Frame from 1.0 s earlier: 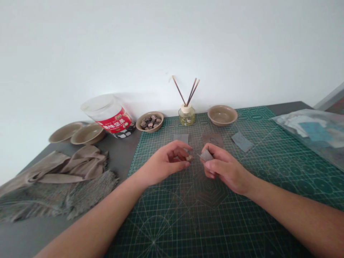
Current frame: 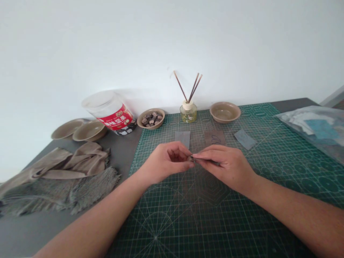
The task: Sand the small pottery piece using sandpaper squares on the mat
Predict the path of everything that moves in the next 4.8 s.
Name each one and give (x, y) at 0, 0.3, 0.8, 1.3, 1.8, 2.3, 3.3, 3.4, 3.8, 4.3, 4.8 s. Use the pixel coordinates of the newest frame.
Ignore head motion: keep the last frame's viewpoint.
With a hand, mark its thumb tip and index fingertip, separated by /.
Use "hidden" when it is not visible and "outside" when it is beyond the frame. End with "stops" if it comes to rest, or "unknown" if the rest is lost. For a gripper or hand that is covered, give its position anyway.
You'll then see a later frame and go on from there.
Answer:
small brown pottery piece: (191, 159) (191, 163) (191, 164) (191, 165) (192, 168) (189, 159) (192, 153) (190, 156) (191, 150) stops
worn grey sandpaper square: (205, 160) (204, 162) (204, 165) (205, 164) (206, 167) (208, 157) (200, 157) (197, 166) (201, 154) (206, 152) (212, 150)
left hand: (195, 167)/(190, 160) (195, 169)/(194, 161) (195, 169)/(193, 162) (196, 171)/(194, 165) (195, 174)/(194, 166) (194, 165)/(188, 159) (193, 157)/(190, 159) (193, 158)/(191, 159) (194, 156)/(189, 155) (195, 155)/(191, 155) (192, 155)/(187, 151)
right hand: (201, 163)/(192, 160) (198, 167)/(192, 165) (199, 168)/(191, 166) (201, 166)/(191, 165) (199, 171)/(191, 171) (204, 161)/(200, 158) (201, 161)/(192, 152) (200, 164)/(191, 155) (203, 157)/(194, 150) (201, 159)/(190, 150) (207, 152)/(198, 144)

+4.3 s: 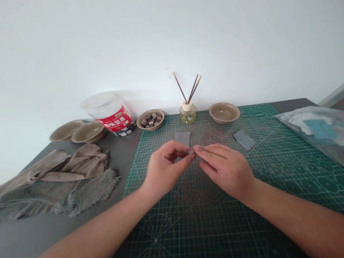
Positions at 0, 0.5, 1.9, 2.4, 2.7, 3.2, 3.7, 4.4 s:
worn grey sandpaper square: (205, 153) (212, 151) (208, 146) (200, 159) (201, 157) (202, 154) (203, 151) (193, 159)
left hand: (195, 156)/(191, 156) (192, 156)/(187, 152) (193, 156)/(191, 149) (193, 157)/(190, 157) (193, 157)/(191, 156) (193, 160)/(190, 157) (193, 158)/(188, 155) (192, 158)/(183, 162)
right hand: (201, 160)/(190, 151) (207, 153)/(198, 145) (207, 149)/(203, 143) (203, 160)/(192, 151) (203, 160)/(192, 150) (200, 169)/(187, 156) (207, 154)/(195, 141) (203, 163)/(185, 150)

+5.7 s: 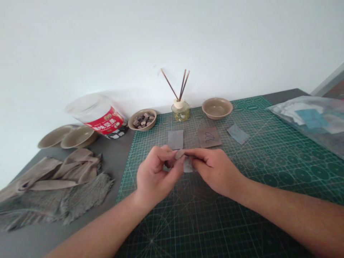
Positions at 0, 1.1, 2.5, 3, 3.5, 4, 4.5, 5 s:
small brown pottery piece: (180, 154) (183, 167) (188, 164) (190, 175) (193, 173) (186, 175) (188, 172) (192, 168)
worn grey sandpaper square: (188, 166) (188, 166) (190, 177) stops
left hand: (181, 160)/(173, 162) (185, 182)/(183, 165) (185, 178)/(187, 169) (187, 182)/(182, 170) (188, 185)/(182, 169) stops
right hand: (191, 160)/(178, 153) (189, 178)/(185, 168) (199, 173)/(192, 170) (192, 179)/(193, 180) (192, 176)/(197, 180) (191, 179)/(195, 182) (193, 177)/(197, 180) (193, 176)/(197, 179)

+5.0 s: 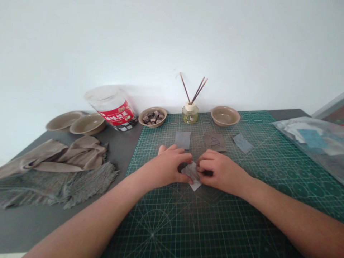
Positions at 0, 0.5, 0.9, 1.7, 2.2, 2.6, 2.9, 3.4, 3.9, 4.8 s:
small brown pottery piece: (198, 169) (198, 171) (192, 176) (193, 169) (194, 169) (196, 171) (193, 173) (194, 170) (193, 176) (193, 178)

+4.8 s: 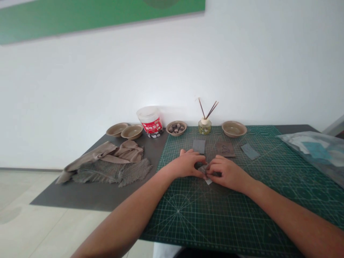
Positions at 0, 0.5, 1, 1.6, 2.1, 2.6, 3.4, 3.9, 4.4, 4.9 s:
small brown pottery piece: (207, 173) (213, 168) (209, 169) (218, 159) (218, 160) (218, 160) (244, 127) (202, 133) (190, 140) (188, 141)
worn grey sandpaper square: (206, 175) (208, 174) (206, 174) (207, 172) (195, 151) (185, 144) hidden hidden hidden hidden
left hand: (207, 178)/(205, 167) (207, 179)/(205, 167) (207, 179)/(204, 167) (205, 179)/(207, 168) (196, 157)/(194, 148) (183, 143)/(184, 137) (184, 149)/(185, 147) (193, 143)/(195, 138) (190, 140)/(189, 141) (191, 142)/(186, 143)
right hand: (208, 175)/(211, 178) (211, 172)/(214, 175) (209, 174)/(213, 177) (221, 163)/(217, 160) (222, 165)/(216, 160) (222, 166)/(216, 161) (243, 127)/(242, 126) (206, 136)/(199, 131) (191, 142)/(187, 140) (205, 118)/(210, 115)

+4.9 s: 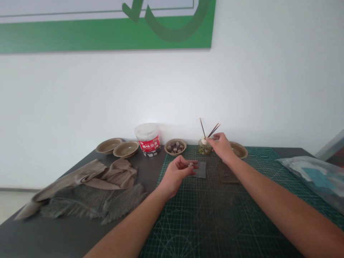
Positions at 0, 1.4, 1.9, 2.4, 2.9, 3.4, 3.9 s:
small brown pottery piece: (191, 165) (194, 166) (192, 163) (197, 167) stops
bunch of diffuser reed sticks: (210, 130) (211, 129) (233, 147) (225, 160) (225, 161) (233, 148) (226, 129)
left hand: (195, 166)/(188, 167) (198, 171)/(195, 165) (195, 167)/(191, 163) (201, 173)/(197, 167) (202, 175)/(197, 169) (200, 173)/(196, 168) (200, 173)/(196, 168)
right hand: (207, 138)/(212, 135) (208, 128)/(209, 129) (241, 142)/(238, 142) (235, 153)/(232, 153) (234, 154)/(232, 155) (243, 142)/(240, 145) (226, 126)/(226, 127)

